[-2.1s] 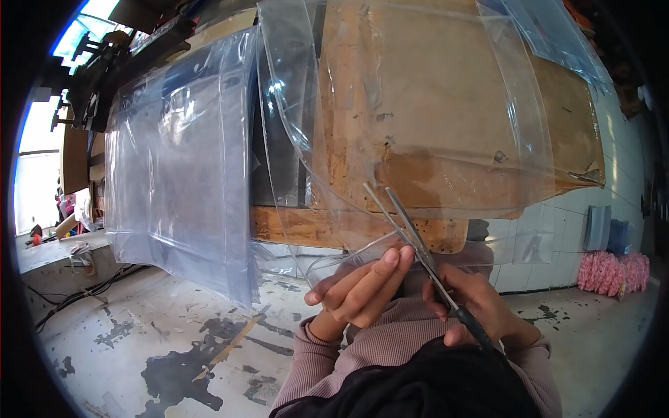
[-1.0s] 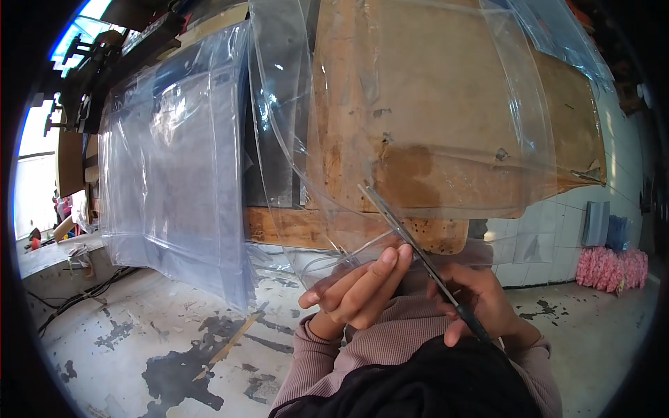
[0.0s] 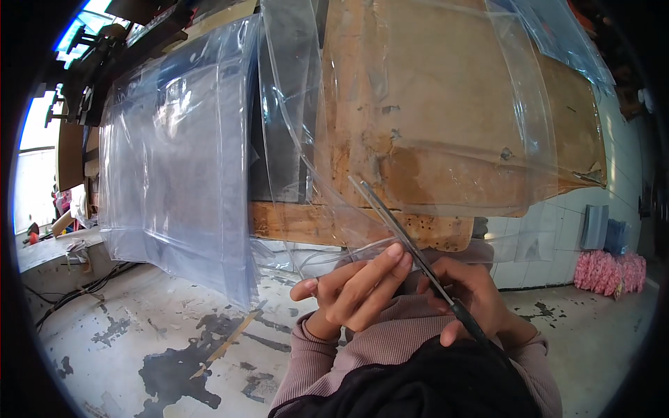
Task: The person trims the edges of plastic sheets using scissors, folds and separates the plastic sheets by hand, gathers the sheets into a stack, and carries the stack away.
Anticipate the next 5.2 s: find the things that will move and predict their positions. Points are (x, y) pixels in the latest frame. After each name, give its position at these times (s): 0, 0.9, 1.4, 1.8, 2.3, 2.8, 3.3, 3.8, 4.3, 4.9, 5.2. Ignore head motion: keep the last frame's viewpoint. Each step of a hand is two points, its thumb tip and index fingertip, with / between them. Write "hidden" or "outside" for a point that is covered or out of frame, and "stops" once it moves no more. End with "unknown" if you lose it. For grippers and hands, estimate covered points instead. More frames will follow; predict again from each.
black-handled scissors: (423, 265) (421, 268) (417, 266) (417, 262) (420, 262) (422, 264) (422, 266) (605, 232) (613, 182) (617, 155) (625, 167)
clear plastic sheet: (408, 131) (408, 132) (408, 130) (409, 131) (411, 133) (411, 133) (413, 131) (432, 126) (420, 122) (417, 119) (415, 120)
left hand: (400, 268)/(402, 254) (398, 272)/(400, 260) (380, 255)/(378, 235) (388, 249)/(379, 232) (389, 251)/(386, 229) (392, 258)/(391, 230) (392, 259)/(388, 230) (383, 249)/(375, 244) (335, 263)/(322, 258) (366, 275)/(343, 245) (364, 268)/(346, 242)
right hand: (433, 349)/(424, 288) (423, 346)/(423, 286) (420, 345)/(418, 286) (417, 349)/(415, 285) (415, 347)/(412, 283) (418, 350)/(417, 284) (412, 346)/(414, 280) (590, 312)/(560, 254) (605, 206)/(615, 173) (624, 181)/(625, 153) (634, 199)/(638, 169)

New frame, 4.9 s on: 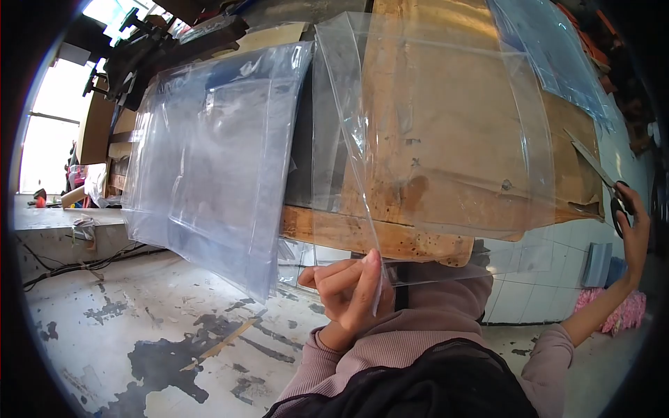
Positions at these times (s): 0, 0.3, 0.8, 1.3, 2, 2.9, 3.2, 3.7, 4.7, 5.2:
black-handled scissors: (612, 188) (619, 199) (586, 156) stops
clear plastic sheet: (434, 152) (432, 153) (435, 150) (433, 142) (432, 143) (430, 144) (434, 156) (433, 149) hidden (473, 154)
left hand: (380, 276)/(364, 249) (378, 271)/(366, 246) (400, 278)/(406, 269) (407, 287)/(409, 273) (401, 294)/(404, 274) (394, 288)/(396, 269) (404, 291)/(407, 282) (410, 290)/(418, 276) (436, 359)/(443, 356) (479, 299)/(490, 277)
right hand: (619, 212)/(621, 186) (628, 229)/(633, 200) (524, 226)/(534, 200) (435, 296)/(428, 278) (422, 284)/(430, 272) (414, 278)/(414, 271) (420, 121)/(419, 110) (389, 152)/(400, 115) outside (503, 295)/(503, 302)

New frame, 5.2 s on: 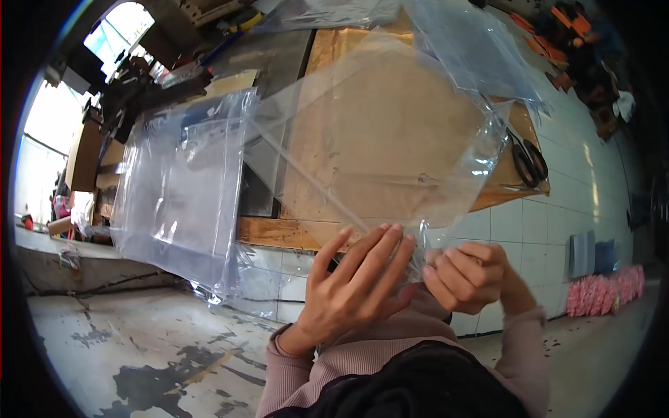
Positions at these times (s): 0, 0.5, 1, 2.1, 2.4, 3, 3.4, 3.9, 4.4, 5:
clear plastic sheet: (371, 152) (371, 173) (311, 154) (312, 153) (305, 154) (334, 169) outside (475, 43) (460, 30) (460, 30)
clear plastic sheet: hidden hidden hidden hidden hidden (332, 3) (332, 3) (332, 3) outside outside
left hand: (407, 275)/(407, 250) (314, 212)/(301, 198) (386, 264)/(374, 232) (431, 233)/(425, 199) (419, 237)/(416, 202) (349, 268)/(351, 251) (134, 191)/(79, 210) (342, 205)/(331, 175) stops
right hand: (432, 269)/(430, 274) (445, 272)/(465, 275) (449, 203)/(445, 195) (440, 207)/(446, 205) (424, 202)/(431, 175) (455, 149)/(432, 121) outside (526, 40)/(531, 43) (361, 19)/(363, 11) outside

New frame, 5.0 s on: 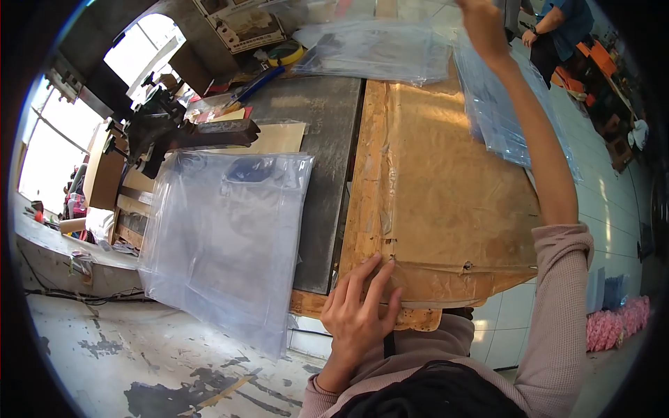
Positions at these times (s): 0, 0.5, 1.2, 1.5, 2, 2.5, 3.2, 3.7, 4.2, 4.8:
black-handled scissors: (551, 222) (551, 222) (551, 222) (551, 222) (551, 222) (551, 222) (551, 222) (551, 222) (550, 216) (500, 322)
clear plastic sheet: (382, 50) (476, 245) (457, 248) (457, 255) (478, 251) (376, 200) (466, 213) (431, 213) (439, 216) (444, 221)
left hand: (391, 286)/(389, 264) (368, 305)/(330, 267) (382, 329)/(364, 310) (386, 327)/(365, 311) (381, 327)/(370, 308) outside/(258, 417) (488, 310)/(490, 289) (450, 302)/(476, 284) (462, 305)/(485, 274) (473, 305)/(486, 259)
right hand: (456, 2)/outside (553, 144)/(542, 143) (565, 213)/(562, 200) (556, 283)/(558, 272) (530, 295)/(551, 270) (458, 283)/(478, 246) (503, 265)/(490, 240) (523, 271)/(517, 261) (553, 240)/(559, 215) (491, 359)/(486, 329)

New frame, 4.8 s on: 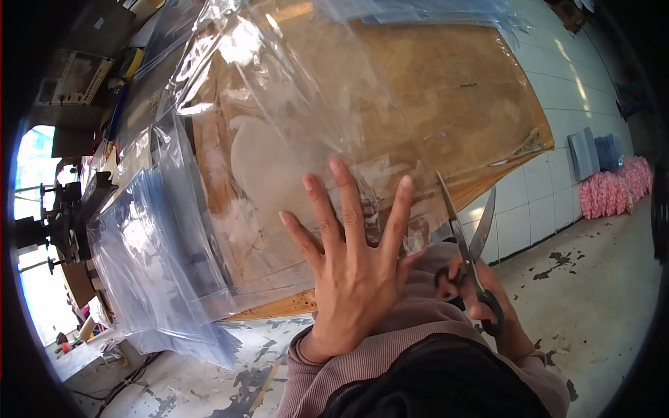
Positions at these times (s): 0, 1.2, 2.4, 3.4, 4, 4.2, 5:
black-handled scissors: (468, 259) (462, 266) (463, 262) (459, 251) (457, 246) (458, 246) (454, 239)
left hand: (413, 249)/(404, 182) (408, 253)/(429, 203) stops
right hand: (465, 319)/(454, 267) (464, 322)/(444, 279) (465, 318)/(445, 272) (452, 309)/(446, 263) (453, 304)/(443, 256) (456, 308)/(442, 259) (446, 300)/(440, 249)

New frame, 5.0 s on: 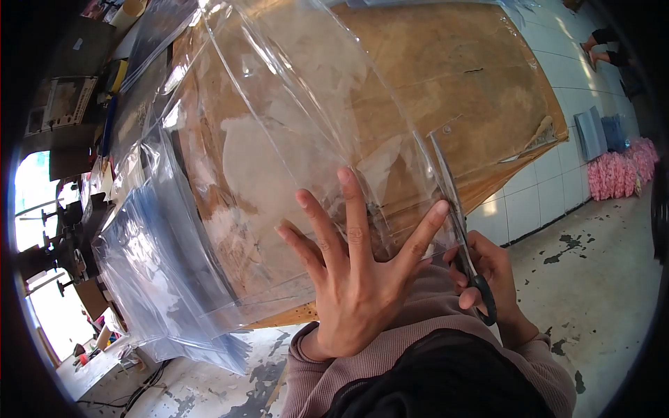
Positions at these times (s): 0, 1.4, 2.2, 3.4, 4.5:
black-handled scissors: (462, 242) (463, 236) (461, 232) (459, 225) (502, 116)
clear plastic sheet: (293, 165) (292, 166) (278, 169) (276, 170) (273, 187)
left hand: (411, 258)/(433, 210) (413, 260)/(435, 211) (412, 261)/(432, 196) (413, 259)/(435, 201) (387, 291)/(397, 264)
right hand: (452, 310)/(447, 249) (462, 298)/(446, 236) (460, 296)/(445, 235) (453, 291)/(440, 217) (524, 171)/(540, 136)

